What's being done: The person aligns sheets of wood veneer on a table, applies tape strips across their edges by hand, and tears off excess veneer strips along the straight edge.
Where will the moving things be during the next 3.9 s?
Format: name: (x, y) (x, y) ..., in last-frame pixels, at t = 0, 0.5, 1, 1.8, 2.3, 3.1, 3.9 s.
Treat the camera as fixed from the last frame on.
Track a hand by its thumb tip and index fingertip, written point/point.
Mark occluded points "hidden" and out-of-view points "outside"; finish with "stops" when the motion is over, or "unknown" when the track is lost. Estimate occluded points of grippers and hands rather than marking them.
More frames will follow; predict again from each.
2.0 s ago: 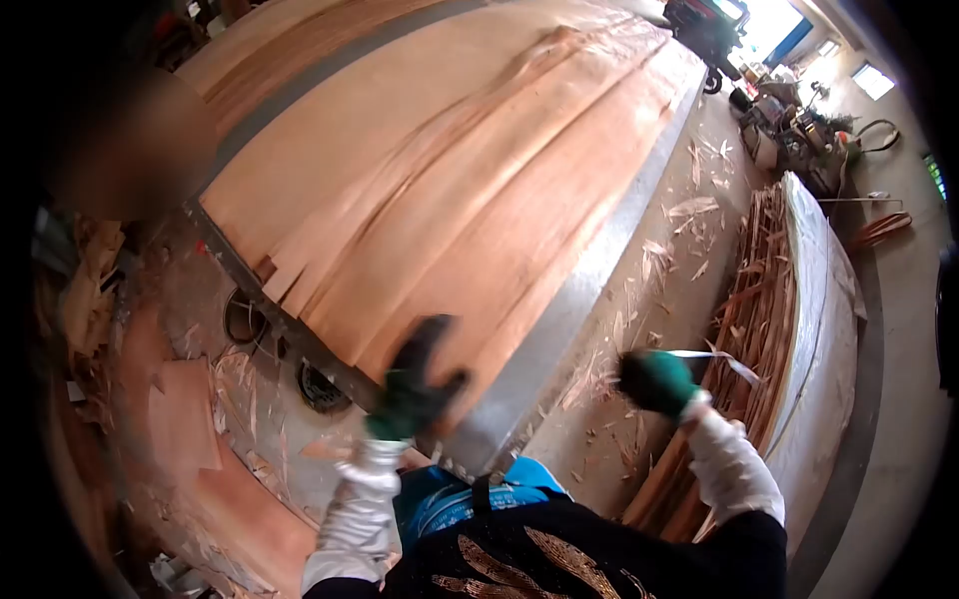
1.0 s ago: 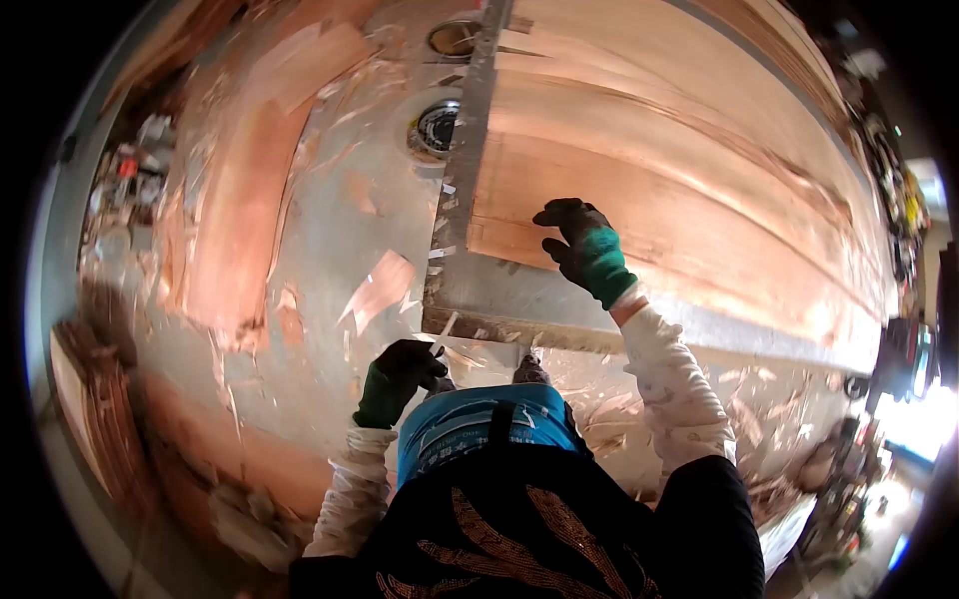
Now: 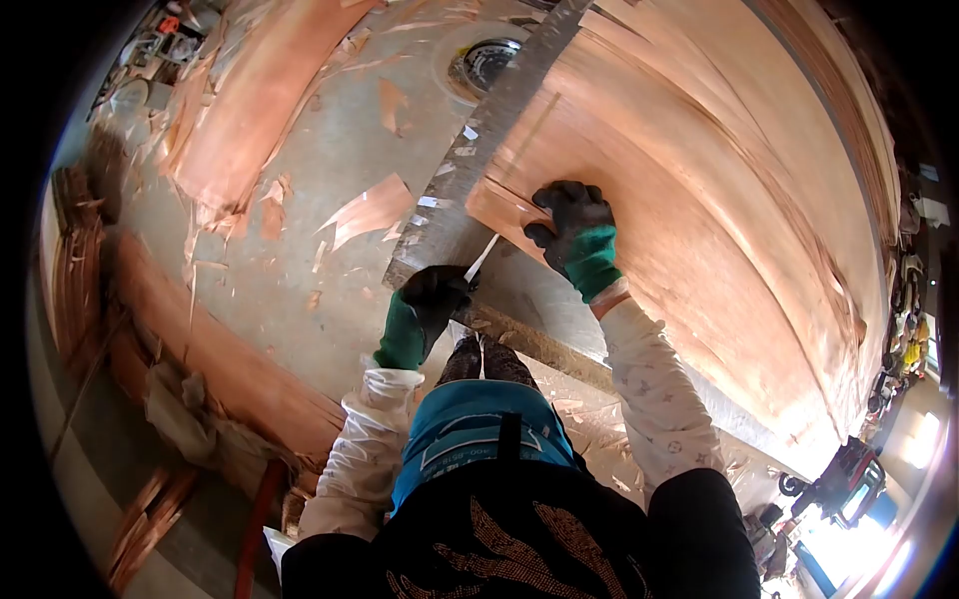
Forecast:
white tape strip: (479, 262) (509, 194) (472, 268) (418, 323) (668, 354) (593, 382) (768, 409)
left hand: (455, 293)/(460, 274) (496, 215)/(499, 201) (499, 211)/(501, 192) (383, 298)/(385, 294) (658, 368)/(657, 360) (624, 332)/(611, 328) (761, 424)/(762, 409)
right hand: (537, 226)/(544, 198) (536, 224)/(543, 198) (517, 230)/(511, 202) (593, 292)/(599, 263) (704, 349)/(708, 337) (681, 352)/(683, 331) (775, 414)/(776, 411)

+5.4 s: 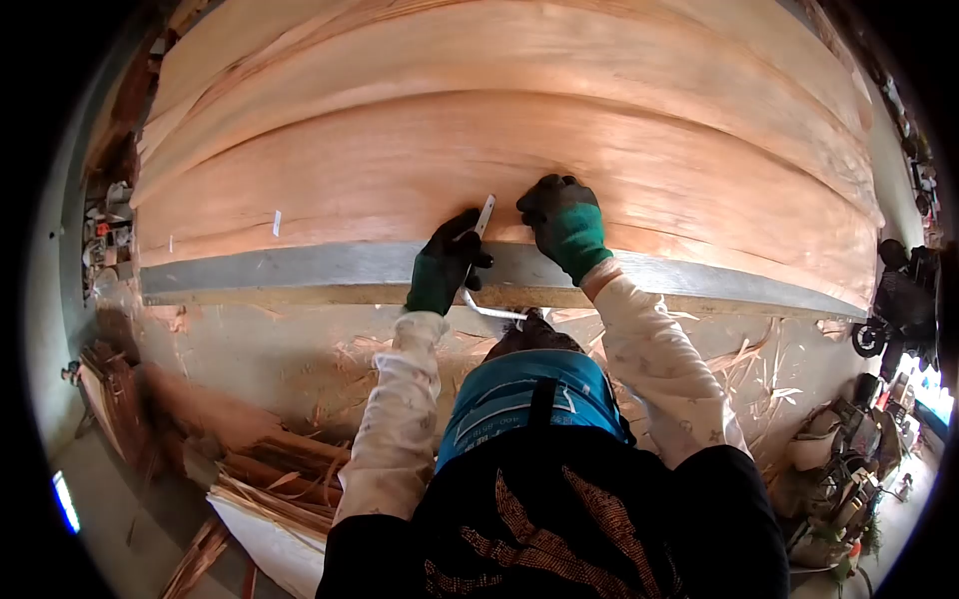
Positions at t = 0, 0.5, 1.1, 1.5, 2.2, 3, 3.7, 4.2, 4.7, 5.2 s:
white tape strip: (482, 222) (443, 315) (721, 277) (743, 257) (796, 281) (833, 301) (857, 329) (872, 302) (861, 303) (717, 453)
left hand: (472, 241)/(472, 221) (413, 245)/(419, 261) (702, 299)/(697, 286) (727, 267)/(719, 241) (719, 338)/(711, 330) (825, 298)/(821, 281) (848, 335)/(844, 330) (867, 307)/(861, 294) (851, 304)/(850, 300) (688, 499)/(681, 501)
right hand: (531, 215)/(528, 206) (494, 243)/(490, 216) (756, 255)/(757, 245) (759, 261)/(756, 246) (834, 297)/(838, 284) (835, 302)/(836, 286) (875, 309)/(878, 299) (872, 298)/(872, 293) (863, 312)/(866, 298) (884, 269)/(886, 251)

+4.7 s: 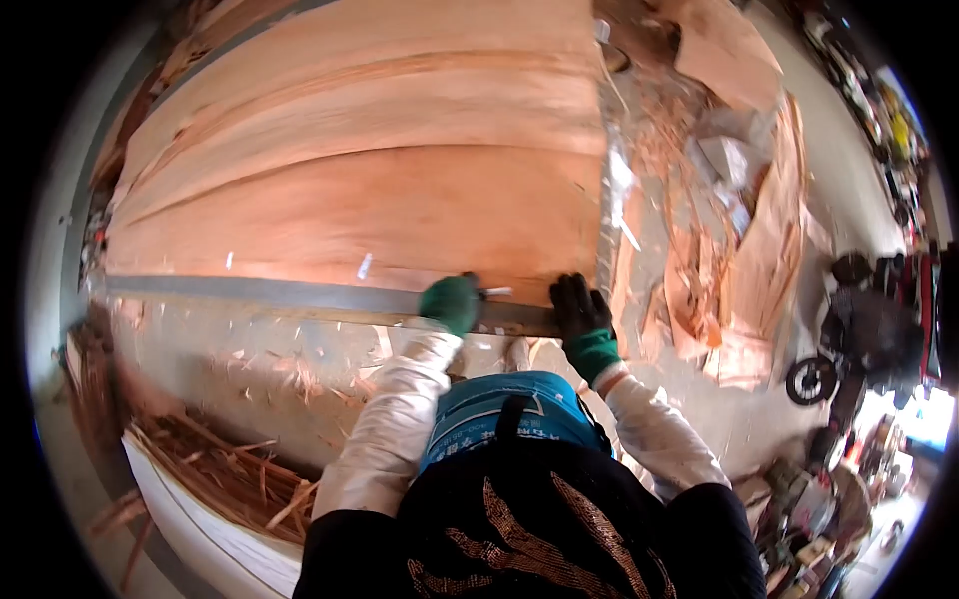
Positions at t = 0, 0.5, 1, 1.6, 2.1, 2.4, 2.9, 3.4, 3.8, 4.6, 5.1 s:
white tape strip: (493, 291) (273, 446) (188, 356) (170, 293) (178, 295) stops
long narrow veneer strip: (345, 72) (345, 72) (345, 72) (345, 72) (345, 72) (345, 72) (345, 72) (345, 72) (345, 72) (260, 84) (211, 99)
thin reddish veneer strip: hidden (416, 93) (416, 93) (416, 93) (230, 128) (203, 169) (182, 256) (194, 257) (217, 231) (226, 223) hidden
left hand: (472, 296)/(472, 291) (232, 463)/(234, 466) (171, 337)/(178, 336) (169, 296)/(178, 301) (179, 294)/(186, 313) (180, 293)/(185, 312) (186, 294)/(192, 312) (160, 284)/(153, 291) (206, 104)/(209, 95) (270, 76)/(272, 75) (206, 105)/(213, 97)
right hand: (566, 315)/(557, 286) (475, 204)/(468, 168) (265, 132)/(276, 106) (271, 130)/(277, 109) (253, 132)/(255, 125) (220, 162)/(220, 157) (200, 245)/(200, 237) (224, 234)/(228, 229) (231, 235)/(228, 229) (230, 231)/(231, 226) (226, 161)/(236, 149)

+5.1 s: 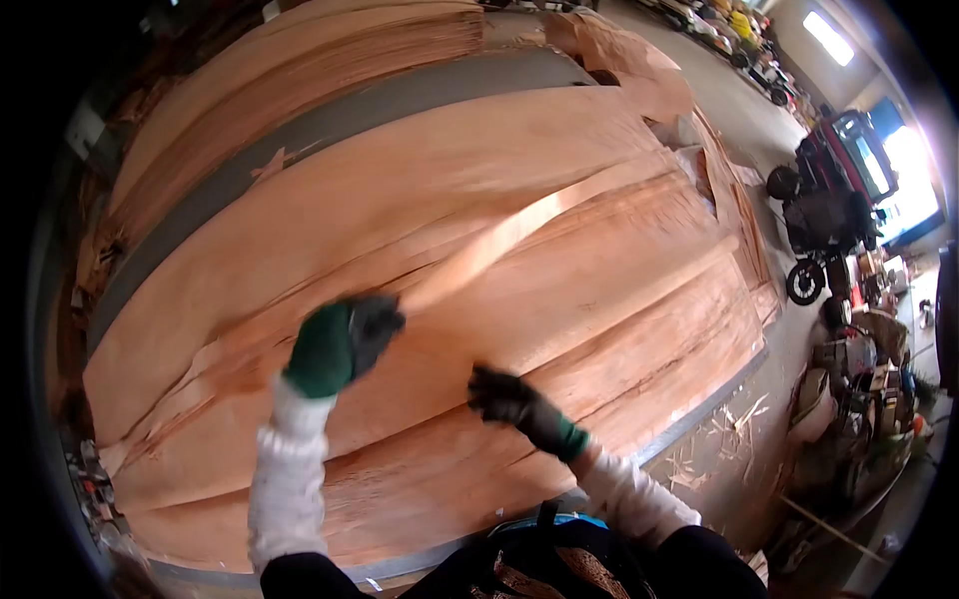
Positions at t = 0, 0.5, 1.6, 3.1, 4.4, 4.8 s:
long narrow veneer strip: (393, 310) (461, 429) (478, 473) (433, 516) (396, 526) (377, 509)
left hand: (395, 325)/(394, 307) (378, 575)/(371, 565) (378, 529)/(373, 526) (392, 572)/(380, 562) (399, 553)/(380, 543) (399, 547)/(379, 536)
right hand: (497, 403)/(478, 379) (635, 325)/(620, 313) (734, 366)/(737, 361) (724, 357)/(728, 356) (749, 364)/(744, 359) (470, 561)/(463, 555)

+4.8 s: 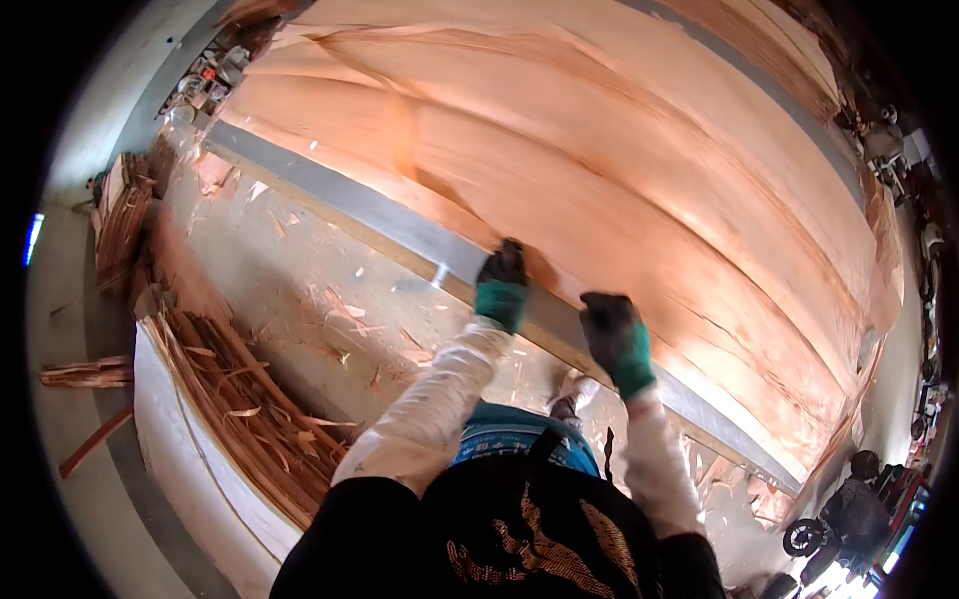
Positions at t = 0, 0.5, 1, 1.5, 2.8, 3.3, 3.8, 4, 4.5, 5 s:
long narrow veneer strip: (502, 247) (446, 205) (419, 142) (349, 177) (297, 136) (278, 135) (252, 127) (255, 128) (305, 164) (495, 243)
left hand: (512, 272)/(514, 245) (336, 157)/(340, 132) (344, 71)/(359, 52) (270, 138)/(264, 136) (271, 120)/(276, 120) (303, 48)/(311, 37) (202, 115)/(208, 112) (213, 117)/(219, 108) (219, 111)/(213, 99) (226, 143)/(228, 136)
right hand: (599, 320)/(600, 310) (576, 280)/(581, 283) (583, 293)/(583, 291) (592, 306)/(592, 301) (319, 144)/(324, 150) (322, 145)/(326, 151) (331, 152)/(335, 153) (330, 152)/(334, 153) (331, 151)/(334, 153) (289, 152)/(295, 145)

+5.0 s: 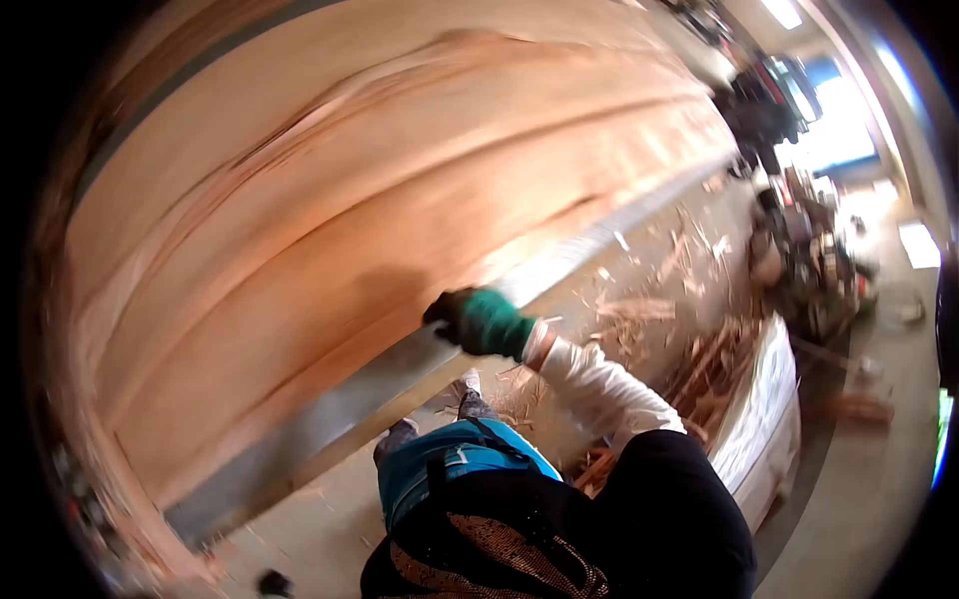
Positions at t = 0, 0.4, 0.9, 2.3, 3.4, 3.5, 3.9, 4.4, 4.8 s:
white tape strip: (620, 241) (620, 241) (628, 261) (233, 575) (179, 520) (183, 515) (203, 487) (246, 433) (267, 515)
left hand: (228, 503)/(213, 496) (395, 482)/(394, 470) (527, 367)/(522, 355) (220, 568)/(220, 560) (178, 526)/(179, 529) (176, 543)/(182, 547) (254, 535)/(257, 527) (248, 441)/(242, 426) (215, 485)/(226, 490)
right hand: (447, 331)/(436, 320) (626, 281)/(624, 270) (617, 282)/(616, 278) (191, 515)/(177, 509) (175, 485)/(166, 477) (175, 489)/(166, 480) (244, 432)/(230, 421) (259, 418)/(246, 412) (259, 425)/(247, 411)

